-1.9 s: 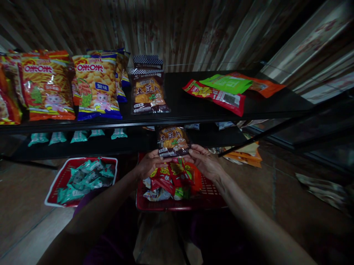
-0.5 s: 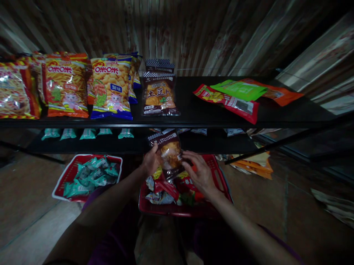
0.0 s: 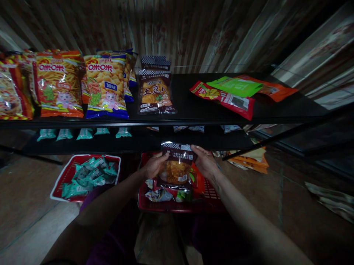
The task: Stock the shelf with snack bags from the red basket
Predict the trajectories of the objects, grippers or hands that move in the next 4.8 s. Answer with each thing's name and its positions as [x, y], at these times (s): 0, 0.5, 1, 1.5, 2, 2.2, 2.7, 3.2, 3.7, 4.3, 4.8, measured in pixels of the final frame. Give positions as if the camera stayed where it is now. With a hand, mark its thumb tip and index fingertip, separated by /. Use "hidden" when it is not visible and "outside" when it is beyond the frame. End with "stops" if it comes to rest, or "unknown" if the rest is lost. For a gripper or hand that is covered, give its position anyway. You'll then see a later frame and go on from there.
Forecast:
brown potato snack bag with checkered top: [176, 167] [176, 168] [181, 166] [185, 168] [177, 156] [173, 151] [173, 148] [175, 147] [173, 146] stops
left hand: [170, 158]/[173, 158] [162, 149]/[169, 155] [169, 163]/[168, 164] [173, 169]/[170, 172] [166, 161]/[162, 163] [163, 156]/[160, 159] [161, 155]/[159, 157] [165, 157]/[166, 157] [166, 157]/[167, 161] [164, 156]/[168, 157] [164, 156]/[167, 156]
right hand: [192, 152]/[192, 153] [190, 149]/[189, 150] [193, 147]/[192, 148] [194, 146]/[194, 147] [193, 152]/[189, 152] [192, 160]/[189, 158] [194, 159]/[194, 159] [194, 156]/[195, 156] [187, 162]/[188, 161] [187, 164]/[189, 161] [187, 163]/[189, 154]

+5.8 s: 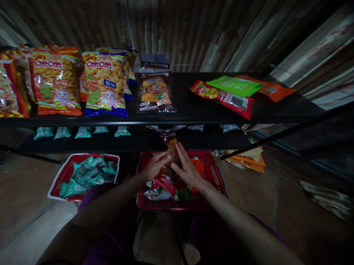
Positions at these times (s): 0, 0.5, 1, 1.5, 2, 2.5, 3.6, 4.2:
brown potato snack bag with checkered top: [173, 149] [175, 151] [178, 156] [178, 159] [177, 158] [168, 162] [175, 158] [158, 84]
left hand: [170, 162]/[174, 159] [170, 163]/[174, 159] [172, 169]/[178, 164] [173, 173]/[180, 165] [162, 155]/[159, 149] [160, 151]/[161, 152] [168, 168]/[167, 159] [147, 96]/[135, 80]
right hand: [172, 170]/[177, 150] [175, 172]/[178, 152] [185, 169]/[179, 154] [183, 162]/[180, 157] [185, 159]/[174, 160] [176, 168]/[173, 160] [186, 170]/[182, 161] [172, 95]/[169, 94]

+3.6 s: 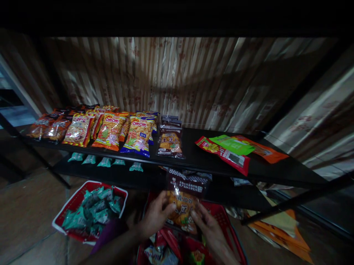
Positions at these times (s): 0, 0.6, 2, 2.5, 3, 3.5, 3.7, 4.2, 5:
brown potato snack bag with checkered top: [183, 202] [173, 141] [172, 141] [172, 145] [173, 146] [172, 147] [172, 148] [172, 145] [174, 136]
left hand: [176, 210]/[176, 202] [165, 148]/[159, 137] [166, 149]/[164, 141] [166, 149]/[164, 142] [171, 151]/[168, 142] [171, 152]/[168, 142] [171, 152]/[169, 142] [172, 149]/[167, 138] [169, 137]/[163, 128]
right hand: [192, 216]/[189, 207] [182, 150]/[180, 148] [181, 146]/[186, 135] [166, 134]/[167, 131] [164, 131]/[166, 127] [171, 124]/[172, 122] [172, 124]/[173, 124] [190, 126]/[188, 127] [181, 134]/[183, 134]

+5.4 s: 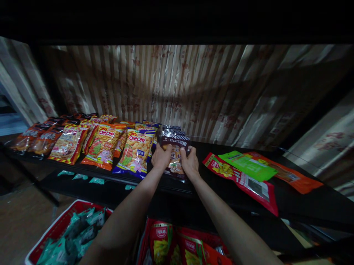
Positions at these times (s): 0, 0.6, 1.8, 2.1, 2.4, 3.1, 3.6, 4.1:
brown potato snack bag with checkered top: [174, 156] [174, 159] [174, 160] [176, 163] stops
left hand: [170, 152]/[159, 150] [167, 157]/[158, 150] [171, 155]/[156, 149] [170, 156]/[162, 149] [168, 158]/[163, 150] stops
right hand: [183, 155]/[187, 154] [182, 157]/[182, 152] [190, 151]/[188, 151] unknown

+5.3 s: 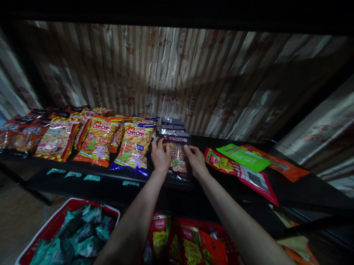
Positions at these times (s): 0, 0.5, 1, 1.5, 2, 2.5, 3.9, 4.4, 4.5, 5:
left hand: [166, 150]/[163, 144] [166, 153]/[162, 146] [167, 152]/[163, 146] [167, 152]/[162, 148] [165, 156]/[157, 149] [165, 158]/[158, 151] [167, 160]/[161, 151] stops
right hand: [186, 151]/[187, 153] [185, 152]/[186, 155] [187, 150]/[186, 153] [184, 150]/[185, 151] [185, 154]/[190, 152] [184, 158]/[185, 159] [187, 152]/[186, 152] [191, 138]/[182, 143] [191, 138]/[182, 144] [195, 148]/[193, 145]

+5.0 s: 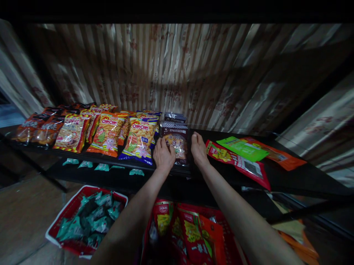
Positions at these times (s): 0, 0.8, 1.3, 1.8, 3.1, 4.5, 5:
left hand: [171, 151]/[164, 143] [172, 173]/[166, 159] [182, 197]/[181, 179] [185, 191]/[182, 174] [173, 161]/[164, 148] [170, 154]/[163, 146] [171, 161]/[165, 151]
right hand: [196, 140]/[194, 138] [183, 157]/[188, 150] [185, 165]/[188, 156] [184, 164]/[186, 154] [185, 155]/[189, 146] [183, 153]/[189, 145] [182, 156]/[188, 147]

